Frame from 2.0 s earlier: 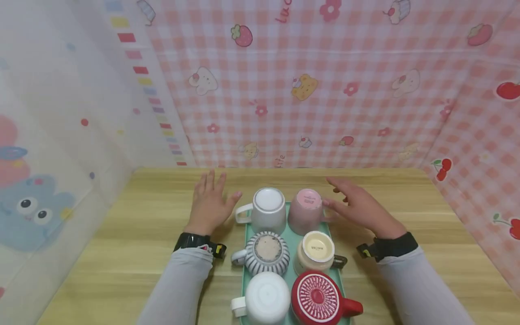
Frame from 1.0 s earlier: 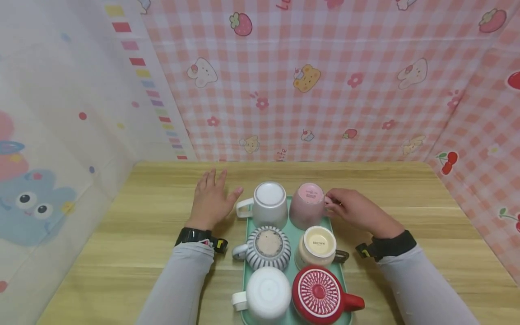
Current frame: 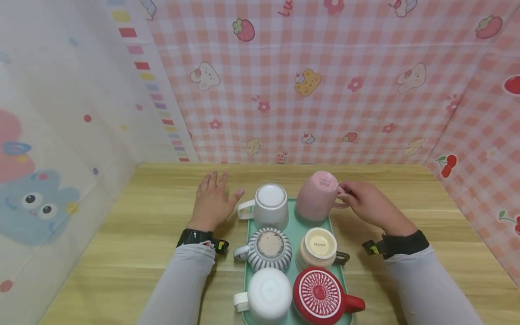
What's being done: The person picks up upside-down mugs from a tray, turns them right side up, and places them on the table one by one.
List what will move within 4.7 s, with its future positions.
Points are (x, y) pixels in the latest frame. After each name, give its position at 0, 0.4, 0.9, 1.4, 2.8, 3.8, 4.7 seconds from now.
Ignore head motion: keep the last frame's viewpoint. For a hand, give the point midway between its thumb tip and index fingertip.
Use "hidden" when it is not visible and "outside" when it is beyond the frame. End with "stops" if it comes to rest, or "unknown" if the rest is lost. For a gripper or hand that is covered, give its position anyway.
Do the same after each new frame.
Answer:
pink mug: (317, 195) (319, 181) (296, 173) (302, 156) (295, 152) (295, 153) (271, 145)
right hand: (333, 194) (334, 182) (312, 179) (312, 171) (302, 175) (290, 180) (293, 181)

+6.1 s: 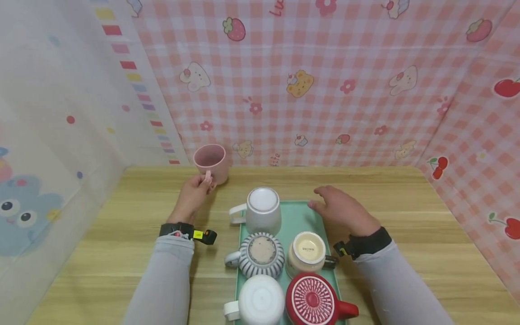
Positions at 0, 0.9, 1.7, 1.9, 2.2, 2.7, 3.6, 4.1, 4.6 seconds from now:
left hand: (214, 178) (213, 179) (208, 173) (210, 170) (230, 180) (247, 200) (248, 214) (252, 208) (252, 202)

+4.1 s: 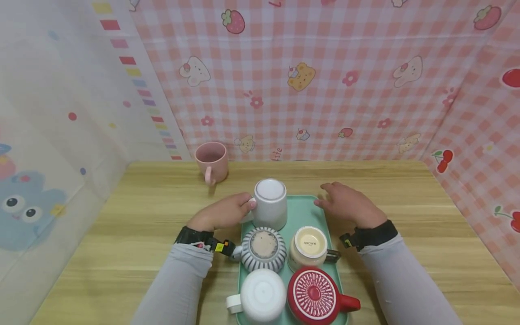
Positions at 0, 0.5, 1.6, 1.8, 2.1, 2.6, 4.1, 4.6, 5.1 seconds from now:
tall white ribbed mug: (270, 202) (271, 198) (281, 153) (277, 152) (281, 153) (291, 157) (287, 154) (285, 151) (263, 142)
left hand: (254, 203) (253, 197) (258, 168) (257, 171) (260, 172) (269, 174) (285, 188) (258, 189) (244, 200)
right hand: (314, 192) (315, 192) (313, 192) (312, 192) (303, 192) (284, 192) (295, 181) (290, 178) (266, 159)

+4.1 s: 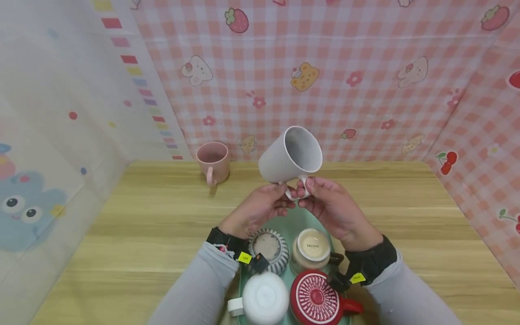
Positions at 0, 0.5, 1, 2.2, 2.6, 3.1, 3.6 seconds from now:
tall white ribbed mug: (290, 155) (289, 152) (265, 143) (245, 159) stops
left hand: (288, 190) (260, 190) (246, 201) (242, 201) stops
right hand: (299, 183) (294, 180) (269, 160) (243, 170) (242, 174) (253, 162) (296, 165)

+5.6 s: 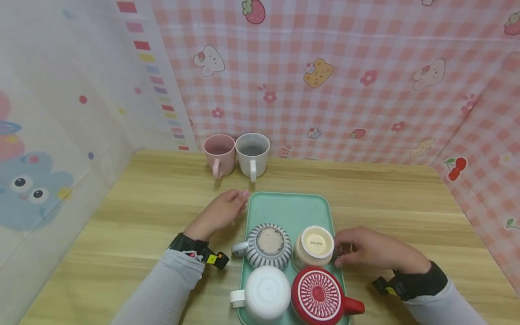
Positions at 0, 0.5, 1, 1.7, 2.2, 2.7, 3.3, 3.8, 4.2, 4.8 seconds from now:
cream patterned mug with brown handle: (314, 247) (313, 246) (313, 245) (313, 243) (317, 237) (317, 206) (317, 170) (305, 153) (306, 157) (302, 160)
left hand: (246, 196) (246, 198) (246, 199) (247, 203) (246, 203) (246, 203) (246, 203) (246, 203) (247, 201) (276, 196)
right hand: (327, 255) (326, 251) (325, 249) (326, 242) (332, 235) (333, 218) (327, 191) (314, 176) (310, 178) (303, 184)

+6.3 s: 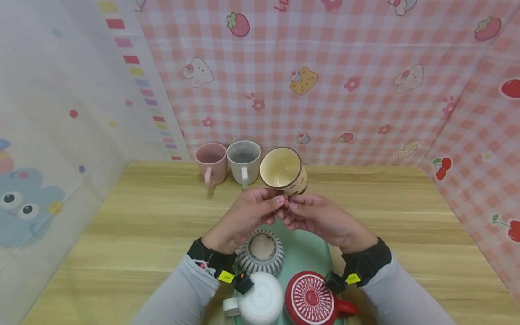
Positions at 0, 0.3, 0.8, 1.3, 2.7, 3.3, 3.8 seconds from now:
cream patterned mug with brown handle: (284, 172) (282, 170) (278, 152) (279, 157) (275, 164) stops
left hand: (284, 199) (283, 198) (279, 176) (282, 172) (278, 173) (269, 177) (245, 198)
right hand: (282, 205) (290, 203) (298, 209) (304, 219) (306, 229) stops

